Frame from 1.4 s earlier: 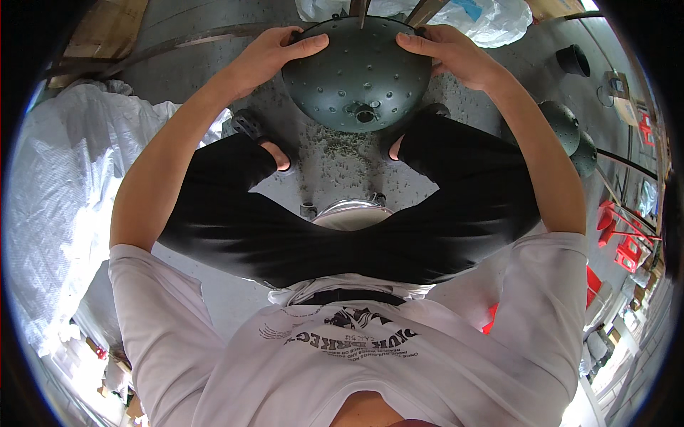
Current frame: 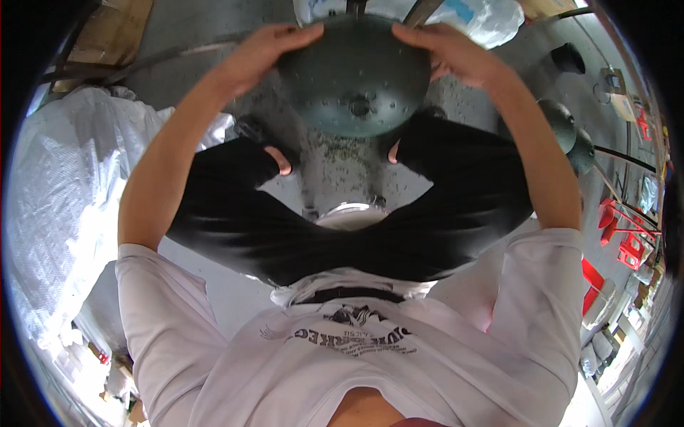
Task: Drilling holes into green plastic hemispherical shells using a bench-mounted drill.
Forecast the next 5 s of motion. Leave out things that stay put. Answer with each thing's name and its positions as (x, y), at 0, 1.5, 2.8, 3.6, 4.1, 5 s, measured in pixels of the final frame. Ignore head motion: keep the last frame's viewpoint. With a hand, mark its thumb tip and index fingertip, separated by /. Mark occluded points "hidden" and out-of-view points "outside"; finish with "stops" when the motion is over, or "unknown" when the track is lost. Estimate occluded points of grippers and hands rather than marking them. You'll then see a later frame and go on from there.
dark green perforated plastic hemispherical shell: (354, 76) (352, 117) (350, 84) stops
left hand: (319, 24)/(321, 40) (311, 127)/(313, 120) (330, 81)/(324, 52) (331, 67)/(335, 30) (332, 63)/(334, 28) (333, 61)/(332, 29)
right hand: (397, 27)/(394, 46) (385, 97)/(378, 87) (379, 75)/(382, 56) (389, 48)/(381, 47) stops

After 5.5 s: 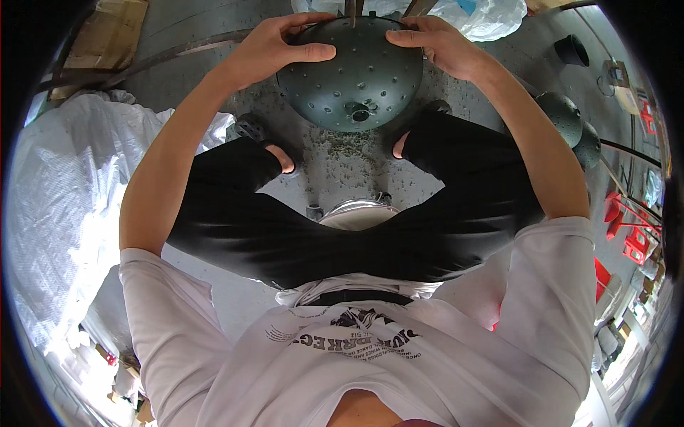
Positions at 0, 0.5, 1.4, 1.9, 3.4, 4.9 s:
dark green perforated plastic hemispherical shell: (351, 74) (350, 75) (352, 80) (357, 85) (348, 101) (369, 81)
left hand: (329, 54)/(331, 20) (328, 50)/(312, 23) (322, 48)/(299, 34) (330, 77)/(327, 41) (347, 122)/(352, 106) (308, 79)/(327, 87)
right hand: (390, 36)/(384, 34) (392, 34)/(388, 34) (389, 26)/(386, 34) (379, 65)/(384, 56) (364, 99)/(382, 93) (418, 25)/(403, 35)

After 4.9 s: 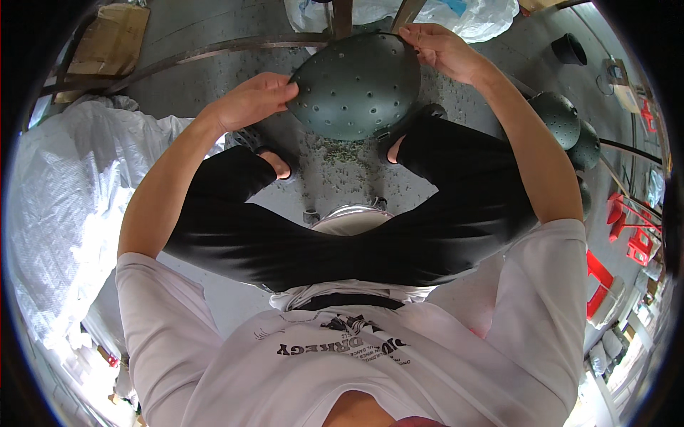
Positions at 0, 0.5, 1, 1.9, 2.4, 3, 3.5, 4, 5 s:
dark green perforated plastic hemispherical shell: (355, 86) (351, 94) (345, 83) (338, 73) (339, 67) (339, 69) (339, 72) stops
left hand: (295, 86)/(315, 93) (300, 66)/(317, 95) (294, 53)/(305, 58) (326, 67)/(322, 53) (318, 62)/(317, 37) (324, 63)/(317, 40) (323, 66)/(320, 43) (324, 62)/(317, 40) (324, 59)/(315, 40)
right hand: (402, 29)/(389, 40) (379, 39)/(386, 54) (367, 38)/(380, 52) (358, 59)/(362, 52) (358, 35)/(359, 36) stops

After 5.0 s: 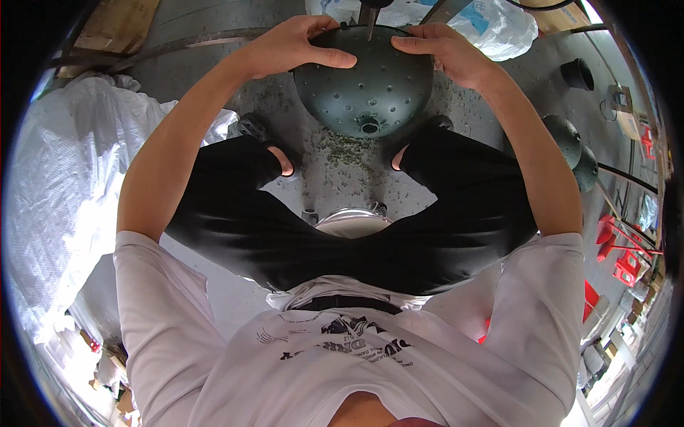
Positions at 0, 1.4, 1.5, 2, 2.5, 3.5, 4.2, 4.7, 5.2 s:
dark green perforated plastic hemispherical shell: (363, 81) (363, 87) (366, 88) (369, 92) (368, 104) (365, 97) (369, 86) (362, 81) (361, 79)
left hand: (354, 64)/(342, 41) (351, 62)/(346, 49) (352, 58)/(346, 46) (348, 75)/(348, 55) (345, 108)/(352, 81) (332, 112)/(338, 74) (345, 96)/(348, 57) (340, 85)/(339, 52) (335, 75)/(335, 47)
right hand: (393, 43)/(389, 49) (392, 40)/(391, 54) (395, 39)/(391, 50) (390, 54)/(386, 60) (386, 86)/(390, 77) (405, 97)/(392, 74) (403, 83)/(403, 69) (396, 74)/(395, 56) (392, 63)/(391, 50)

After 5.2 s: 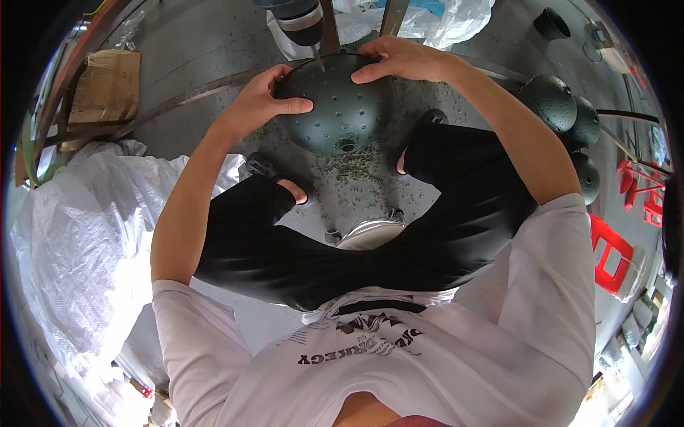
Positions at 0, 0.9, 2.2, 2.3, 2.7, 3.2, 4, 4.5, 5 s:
dark green perforated plastic hemispherical shell: (335, 104) (333, 102) (332, 104) (331, 105) (332, 104) (333, 106) (333, 107) (344, 126) (335, 131)
left hand: (310, 107)/(304, 80) (305, 101)/(300, 78) (305, 100)/(300, 76) (304, 100)/(300, 76) (305, 100)/(299, 73) (303, 99)/(298, 77) (302, 99)/(302, 81) (323, 141)/(327, 113) (302, 155)/(311, 133)
right hand: (355, 81)/(355, 67) (348, 74)/(350, 68) (348, 71)/(349, 69) (349, 71)/(350, 70) (348, 70)/(350, 66) (349, 69)/(350, 67) (347, 72)/(351, 72) (359, 107)/(357, 90) (403, 73)/(401, 75)

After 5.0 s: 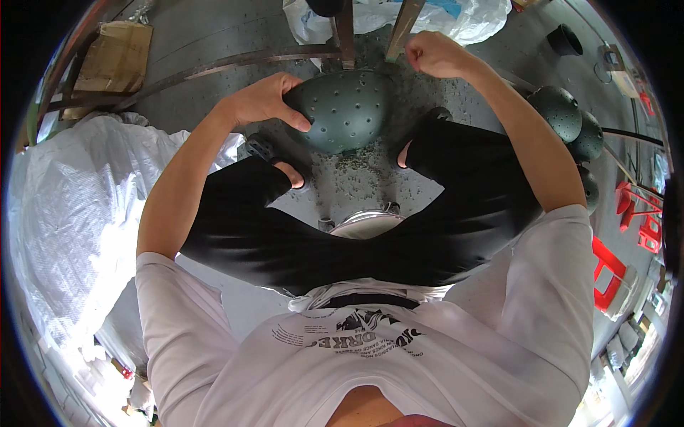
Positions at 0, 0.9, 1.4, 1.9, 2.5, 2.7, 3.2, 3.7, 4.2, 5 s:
dark green perforated plastic hemispherical shell: (340, 111) (342, 100) (357, 107) (346, 111) (352, 96) (357, 98) (354, 106) (365, 103) (393, 126) (398, 128)
left hand: (305, 131)/(316, 111) (302, 128)/(314, 106) (324, 109)/(330, 99) (314, 83)/(321, 95) (304, 87)/(309, 79) (325, 89)/(322, 79) (315, 100)/(321, 84) (310, 87)/(321, 79) (342, 128)/(341, 79) (353, 178)/(355, 85)
right hand: (413, 63)/(411, 66) (354, 76)/(370, 72) (369, 90)/(358, 79) (380, 61)/(373, 71) (371, 75)/(379, 67) (360, 73)/(373, 70) (393, 62)/(381, 67) (416, 86)/(396, 78) (448, 86)/(422, 86) (455, 76)/(449, 84)

